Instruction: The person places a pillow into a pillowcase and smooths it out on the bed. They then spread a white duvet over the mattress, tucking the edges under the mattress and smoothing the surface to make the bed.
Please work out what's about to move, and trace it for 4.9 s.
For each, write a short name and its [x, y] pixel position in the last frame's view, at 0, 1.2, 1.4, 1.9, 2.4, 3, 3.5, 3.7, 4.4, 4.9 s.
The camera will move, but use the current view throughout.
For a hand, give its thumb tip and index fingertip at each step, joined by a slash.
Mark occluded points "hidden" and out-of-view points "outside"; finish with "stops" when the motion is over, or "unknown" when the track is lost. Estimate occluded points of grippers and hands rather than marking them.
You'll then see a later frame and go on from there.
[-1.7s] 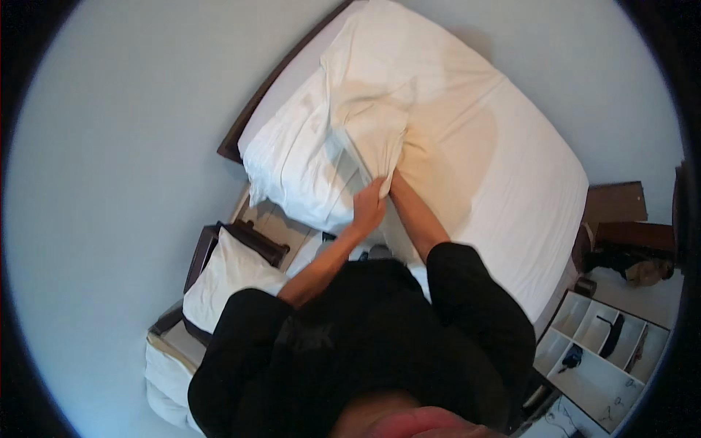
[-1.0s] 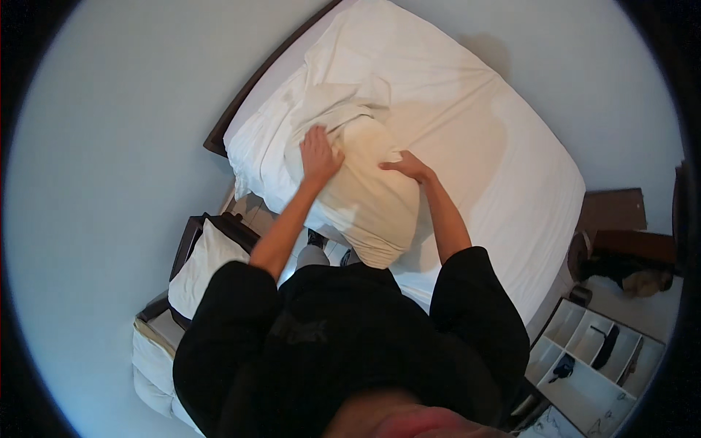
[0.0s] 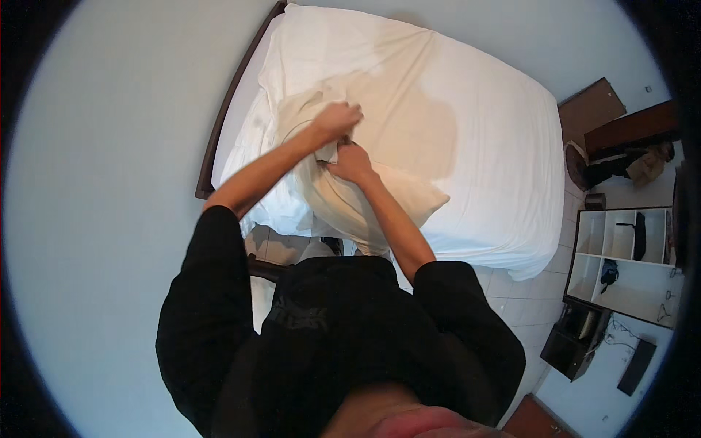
cream pillow: [370, 199] [379, 180] [388, 194] [398, 189] [410, 204] [421, 217] [432, 186] [446, 162] [427, 94] [389, 194]
white pillowcase: [312, 120] [392, 139] [395, 156] [415, 141] [426, 164] [440, 169] [397, 222] [416, 209] [408, 164] [390, 138]
left hand: [349, 123]/[355, 118] [343, 161]/[344, 151] [347, 193]/[346, 184] [364, 153]/[366, 146] [369, 183]/[373, 177] [381, 176]/[382, 170] [372, 158]/[379, 156] [378, 148]/[381, 148] [335, 84]/[354, 79] [314, 143]/[310, 136]
right hand: [328, 165]/[341, 147] [425, 170]/[429, 170] [426, 176]/[430, 177] [447, 198]/[451, 198] [460, 217]/[465, 214] [476, 228]/[476, 224] [473, 216]/[471, 212] [488, 195]/[486, 191] [514, 149]/[508, 137] [466, 176]/[473, 179]

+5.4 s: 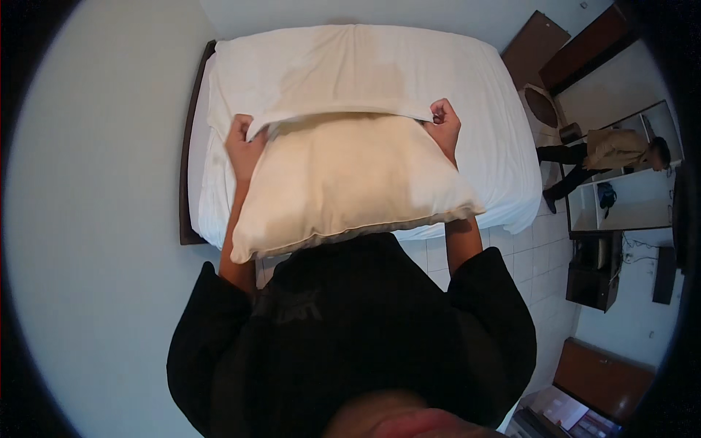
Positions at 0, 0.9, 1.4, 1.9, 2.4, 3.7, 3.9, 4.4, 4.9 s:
cream pillow: [350, 175] [336, 73] [334, 46] [346, 46] [342, 58] [388, 47] [388, 44] [393, 52] [389, 62]
white pillowcase: [345, 107] [341, 131] [337, 100] [346, 100] [339, 126] [377, 101] [376, 99] [380, 88] [379, 133]
left hand: [268, 125]/[258, 126] [256, 92]/[263, 89] [250, 70]/[249, 67] [254, 63]/[251, 61] [256, 62]/[256, 65] [296, 32]/[298, 38] [291, 13]/[282, 16] [281, 14]/[280, 5] [288, 27]/[284, 18]
right hand: [423, 118]/[432, 119] [422, 68]/[409, 77] [427, 42]/[414, 46] [420, 46]/[419, 51] [438, 41]/[428, 35] [482, 52]/[479, 51] [478, 38]/[484, 48] [487, 47]/[493, 47] [483, 47]/[482, 42]

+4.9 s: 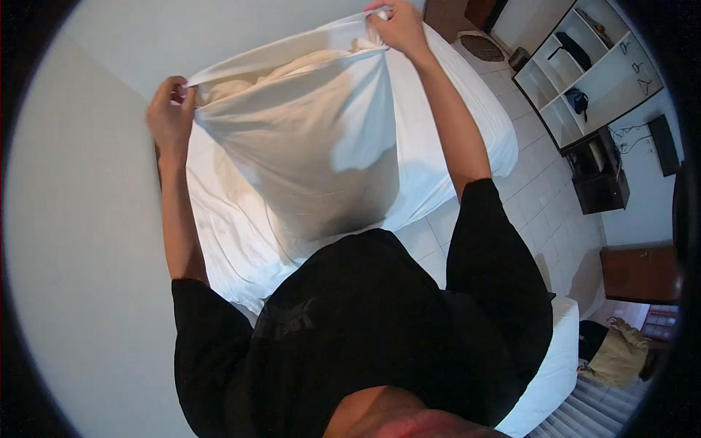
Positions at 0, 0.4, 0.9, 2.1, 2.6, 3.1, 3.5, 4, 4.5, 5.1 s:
cream pillow: [290, 73] [327, 147] [324, 136] [333, 138] [332, 140] [321, 139] [323, 143] [296, 117] [281, 132] [300, 173]
white pillowcase: [312, 142] [327, 147] [324, 136] [333, 138] [332, 140] [321, 139] [323, 143] [296, 117] [281, 132] [300, 173]
left hand: [191, 88]/[184, 82] [249, 108]/[244, 105] [255, 87]/[248, 87] [259, 114]/[256, 108] [271, 122]/[266, 117] [282, 131]/[282, 117] [264, 148]/[260, 147] [186, 106]/[172, 111] [263, 216]/[258, 214] [295, 238]/[298, 244]
right hand: [370, 14]/[368, 10] [359, 65]/[363, 62] [355, 59]/[359, 55] [367, 71]/[363, 66] [311, 125]/[307, 110] [295, 121]/[290, 114] [344, 79]/[358, 72] [298, 10]/[316, 9] [359, 140]/[376, 128] [350, 174]/[358, 170]

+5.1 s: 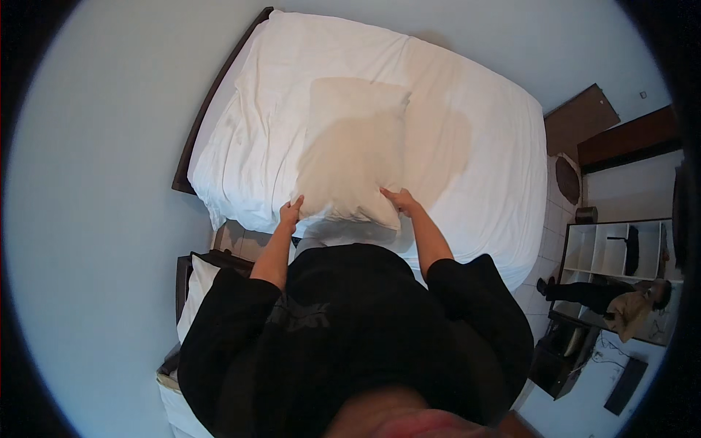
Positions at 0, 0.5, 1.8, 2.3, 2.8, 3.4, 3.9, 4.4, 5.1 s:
cream pillow: [353, 153] [361, 165] [201, 307] [195, 297] stops
white pillowcase: [353, 153] [361, 165] [201, 307] [195, 297] stops
white duvet sheet: [422, 148] [422, 148] [422, 148] [422, 148] [321, 121] [315, 111] [315, 109] [294, 104] [277, 116]
left hand: [305, 194]/[303, 199] [308, 218]/[304, 224] [217, 335]/[202, 343] [197, 305]/[188, 305] [232, 170]/[222, 167] [208, 166]/[202, 169] [187, 161]/[189, 165] [232, 170]/[221, 168] [196, 178]/[193, 185]
right hand: [386, 189]/[396, 191] [404, 174]/[407, 176] [224, 300]/[240, 292] [278, 279]/[282, 278] [286, 162]/[294, 157] [265, 130]/[262, 120] [281, 116]/[287, 103] [242, 127]/[235, 122] [237, 95]/[234, 90]

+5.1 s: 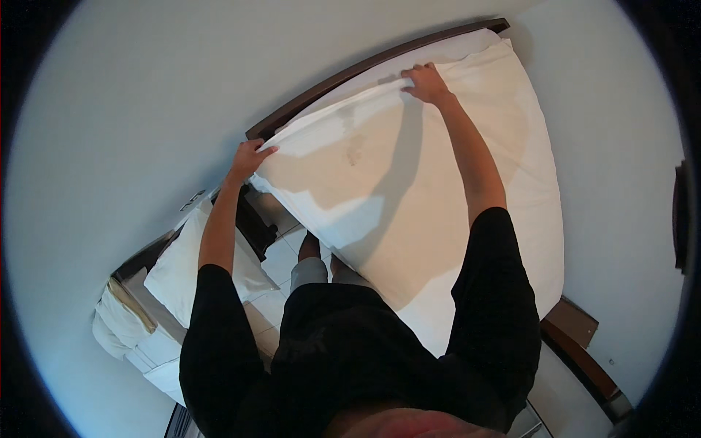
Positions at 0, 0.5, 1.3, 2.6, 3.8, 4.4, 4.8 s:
white duvet sheet: [427, 181] [425, 176] [456, 189] [424, 225] [444, 249] [431, 243] [427, 227]
left hand: [275, 147]/[262, 146] [274, 161]/[266, 159] [280, 194]/[278, 177] [268, 224]/[268, 209] [339, 322]/[362, 322] [234, 255]/[233, 251] [283, 238]/[282, 217]
right hand: [404, 91]/[404, 78] [400, 70]/[403, 63] [377, 141]/[365, 126] [342, 184]/[359, 185] [423, 236]/[441, 248] [381, 154]/[387, 148] [311, 271]/[308, 247]

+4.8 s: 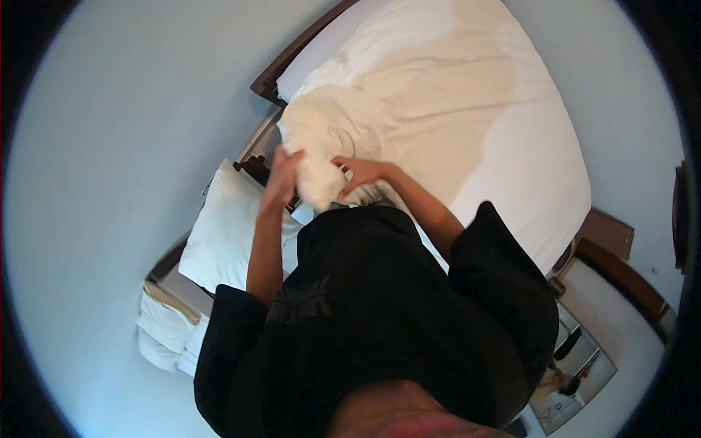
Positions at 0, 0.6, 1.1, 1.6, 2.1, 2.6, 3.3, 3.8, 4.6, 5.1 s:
white duvet sheet: [438, 120] [455, 151] [459, 151] [453, 159] [450, 149] [477, 144] [491, 145] [453, 129] [484, 141] [504, 180]
left hand: [305, 153]/[300, 140] [419, 128]/[420, 118] [453, 115]/[469, 104] [432, 107]/[435, 107] [471, 67]/[474, 61] [491, 114]/[494, 112] [365, 112]/[363, 103] [261, 197]/[260, 200] [352, 172]/[362, 163] [433, 94]/[440, 86]
right hand: [340, 189]/[332, 168] [471, 186]/[480, 182] [501, 181]/[501, 176] [524, 230]/[525, 225] [526, 239]/[526, 230] [440, 198]/[447, 182] [393, 119]/[383, 117] [387, 75]/[387, 86] [384, 49]/[366, 60] [436, 135]/[415, 118]

